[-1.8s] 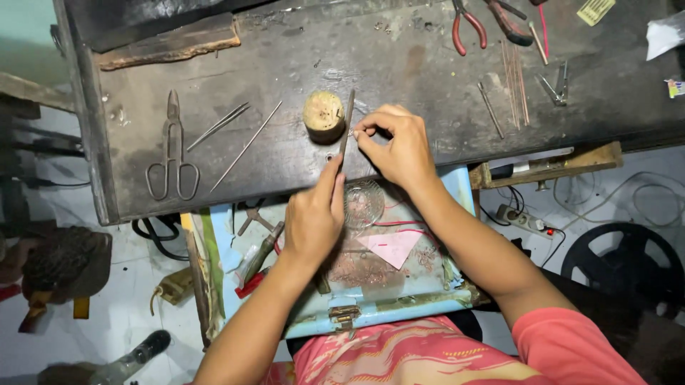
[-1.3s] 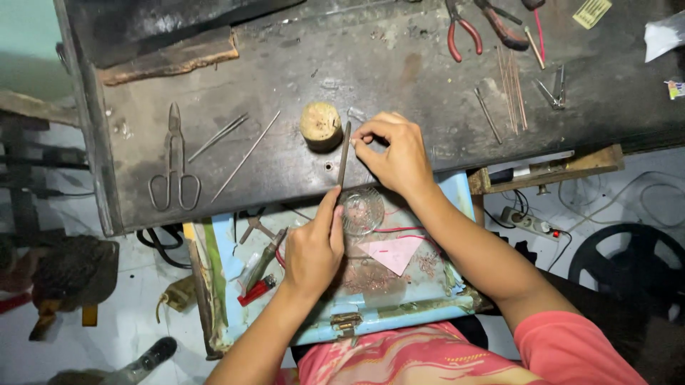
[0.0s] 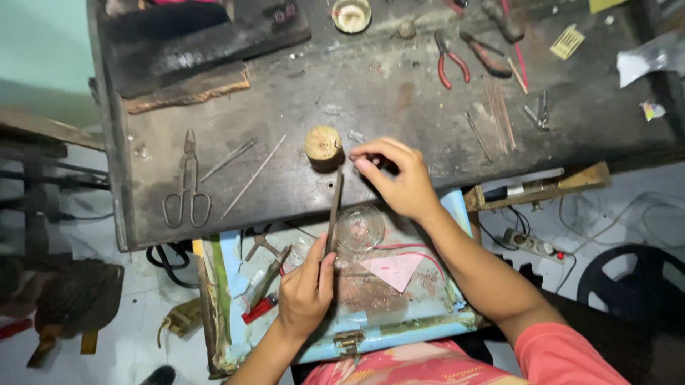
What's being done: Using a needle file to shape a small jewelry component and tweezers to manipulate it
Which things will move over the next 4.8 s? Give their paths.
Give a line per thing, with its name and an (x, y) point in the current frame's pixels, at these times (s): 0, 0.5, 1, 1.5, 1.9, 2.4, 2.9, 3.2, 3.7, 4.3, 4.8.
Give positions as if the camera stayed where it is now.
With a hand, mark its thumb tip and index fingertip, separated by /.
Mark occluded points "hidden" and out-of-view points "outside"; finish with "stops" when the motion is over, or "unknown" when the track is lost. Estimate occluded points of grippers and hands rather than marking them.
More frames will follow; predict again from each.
metal needle file: (335, 210) (347, 201) (348, 199) (345, 206) (331, 212) (322, 209) (286, 190) (301, 192) (276, 191) (334, 205) (327, 203)
small copper jewelry piece: (352, 158) (376, 203) (377, 208) (377, 207) (353, 163) (351, 160) (349, 175) (349, 177) (350, 176) (349, 164) (347, 159)
left hand: (330, 258)/(318, 237) (341, 255)/(334, 233) (344, 255)/(339, 232) (344, 262)/(340, 237) (324, 256)/(316, 234) (277, 241)/(273, 227) (264, 234)/(263, 222) (276, 232)/(274, 218) (288, 234)/(290, 212) (316, 248)/(321, 235) (317, 240)/(320, 226)
right hand: (361, 166)/(355, 155) (384, 210)/(372, 199) (383, 215)/(372, 202) (382, 215)/(373, 202) (357, 169)/(356, 159) (357, 165)/(354, 155) (355, 180)/(351, 170) (351, 181)/(353, 172) (355, 184)/(356, 174) (353, 170)/(355, 157) (354, 163)/(355, 155)

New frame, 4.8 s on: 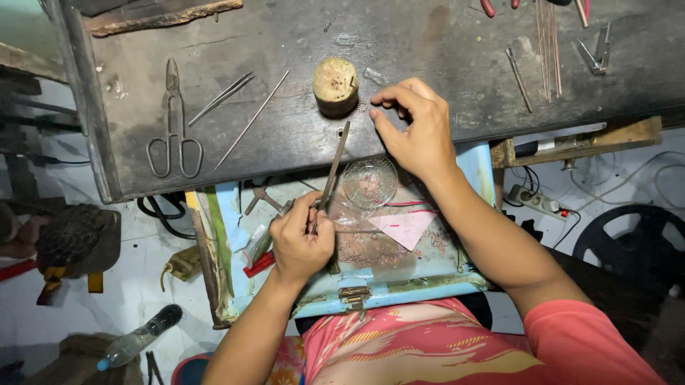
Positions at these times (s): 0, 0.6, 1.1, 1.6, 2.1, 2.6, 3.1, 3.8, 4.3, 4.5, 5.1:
metal needle file: (335, 165) (342, 158) (345, 146) (349, 136) (356, 123) (358, 94) (356, 105) (358, 80) (357, 106) (359, 99) (358, 104)
left hand: (322, 211)/(326, 195) (332, 206)/(335, 188) (335, 198)/(339, 178) (339, 190)/(344, 168) (345, 188)/(352, 160) (348, 162)/(356, 133) (342, 173)/(350, 141) (344, 149)/(352, 118) (343, 175)/(349, 143) (348, 162)/(354, 136) (342, 173)/(348, 142)

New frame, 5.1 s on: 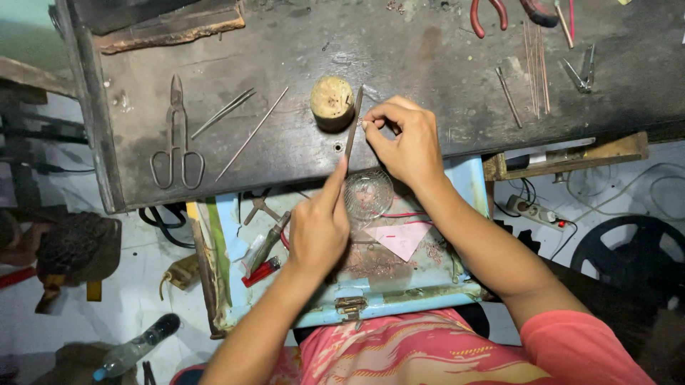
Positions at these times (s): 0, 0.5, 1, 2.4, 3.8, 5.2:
metal needle file: (354, 123) (354, 141) (355, 125) (356, 126) (361, 110) (356, 115)
left hand: (340, 188)/(346, 158) (343, 206)/(349, 177) (343, 185)/(349, 159) (346, 191)/(352, 161) (348, 175)/(354, 148) (341, 179)/(347, 152)

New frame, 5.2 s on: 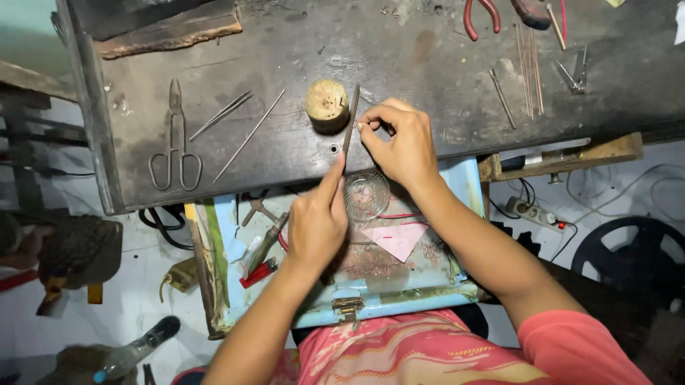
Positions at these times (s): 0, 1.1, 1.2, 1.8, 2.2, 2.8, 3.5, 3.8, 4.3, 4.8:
metal needle file: (351, 120) (348, 133) (349, 135) (350, 137) (351, 134) (351, 133) (240, 144) (267, 238) (260, 253) (257, 255)
small copper jewelry piece: (358, 124) (358, 125) (358, 125) (360, 124) (359, 123) (358, 126) (344, 162) (340, 205) (337, 210) (339, 212)
left hand: (337, 182)/(343, 156) (334, 197)/(341, 169) (336, 197)/(343, 169) (337, 196)/(343, 167) (338, 197)/(345, 168) (339, 196)/(345, 166) (303, 189)/(307, 177) (345, 209)/(328, 207) (334, 210)/(328, 212) (337, 214)/(322, 216)
right hand: (363, 128)/(361, 127) (362, 129)/(359, 128) (362, 128)/(361, 127) (363, 128)/(363, 128) (364, 127)/(362, 126) (361, 130)/(360, 128) (350, 167)/(344, 160) (352, 205)/(342, 191) (349, 211)/(343, 186) (350, 214)/(344, 185)

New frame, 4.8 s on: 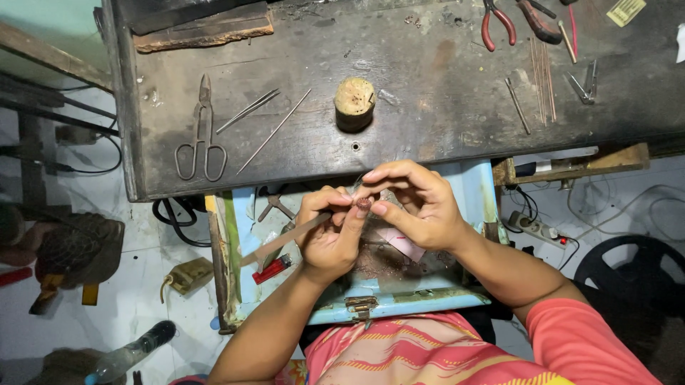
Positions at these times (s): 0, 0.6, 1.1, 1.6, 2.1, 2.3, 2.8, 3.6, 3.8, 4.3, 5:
metal needle file: (285, 240) (273, 239) (263, 220) (270, 230) (280, 216) (315, 146) (342, 170) (360, 159) (367, 156) (372, 139) (371, 124)
small copper jewelry piece: (364, 203) (368, 207) (364, 202) (358, 196) (357, 188) (380, 136) (382, 122) (376, 124) stops
left hand: (362, 204)/(348, 205) (366, 207)/(342, 202) (364, 205)/(333, 194) (360, 201)/(330, 196) (353, 195)/(329, 188) (345, 183)/(334, 169) (324, 213)/(323, 193) (351, 208)/(353, 187) (353, 205)/(357, 186) (358, 195)/(366, 172) (353, 183)/(363, 156)
right hand: (374, 205)/(369, 178) (376, 210)/(370, 188) (368, 203)/(359, 185) (363, 197)/(352, 182) (367, 184)/(358, 185) (380, 138)/(381, 135) (395, 131)/(395, 115) (383, 129)/(383, 126) stops

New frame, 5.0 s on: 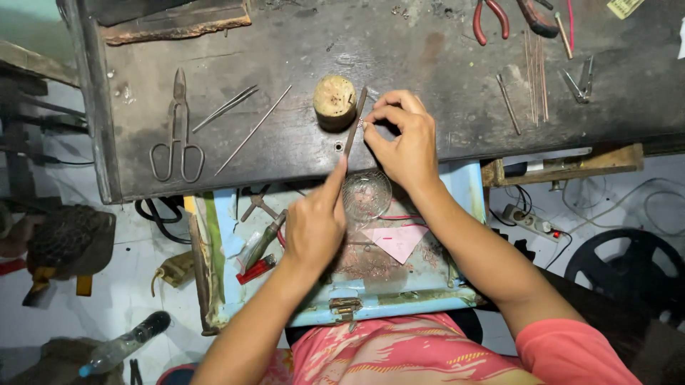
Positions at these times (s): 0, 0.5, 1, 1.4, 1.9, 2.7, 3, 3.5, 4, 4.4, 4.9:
metal needle file: (355, 122) (354, 139) (354, 128) (356, 126) (359, 104) (360, 104) (357, 114) (360, 104) (359, 132) (358, 132) (359, 111)
left hand: (337, 185)/(347, 157) (337, 206)/(348, 175) (337, 193)/(348, 163) (338, 189)/(350, 161) (338, 166)/(351, 139) (338, 167)/(350, 140) (338, 175)/(350, 147) (341, 172)/(353, 143) (344, 200)/(354, 169) (343, 198)/(355, 169) (341, 176)/(352, 149)

